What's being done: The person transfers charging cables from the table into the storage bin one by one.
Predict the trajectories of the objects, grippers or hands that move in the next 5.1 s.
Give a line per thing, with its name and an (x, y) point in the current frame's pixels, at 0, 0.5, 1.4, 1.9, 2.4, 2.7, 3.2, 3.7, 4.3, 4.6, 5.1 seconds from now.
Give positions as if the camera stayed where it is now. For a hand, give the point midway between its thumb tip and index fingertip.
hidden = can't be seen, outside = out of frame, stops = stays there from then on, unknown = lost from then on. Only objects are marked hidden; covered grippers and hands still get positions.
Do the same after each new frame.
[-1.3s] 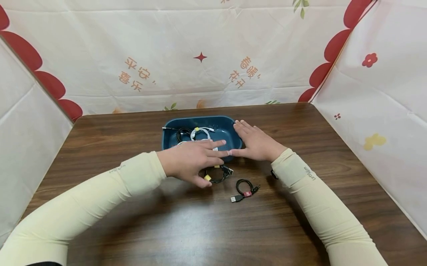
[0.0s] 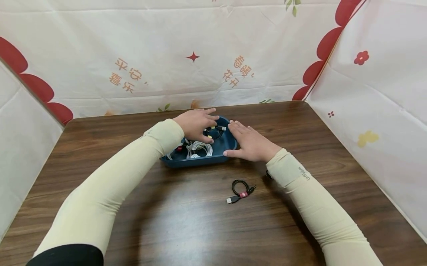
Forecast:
coiled black cable with pink tie: (240, 190) (240, 190) (240, 190) (240, 190) (240, 190) (239, 191) (238, 200) (234, 201) (226, 173) (222, 147) (219, 138)
left hand: (222, 134) (223, 136) (232, 151) (243, 197) (250, 193) (247, 193) (245, 198) (240, 199) (235, 169) (229, 147) (226, 138)

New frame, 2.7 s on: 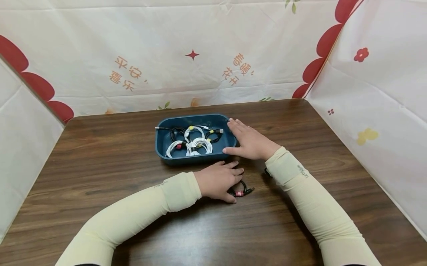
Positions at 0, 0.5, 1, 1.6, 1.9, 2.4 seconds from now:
coiled black cable with pink tie: (239, 188) (237, 197) (233, 198) (226, 170) (221, 144) (219, 136)
left hand: (247, 190) (244, 195) (240, 196) (234, 166) (228, 145) (226, 136)

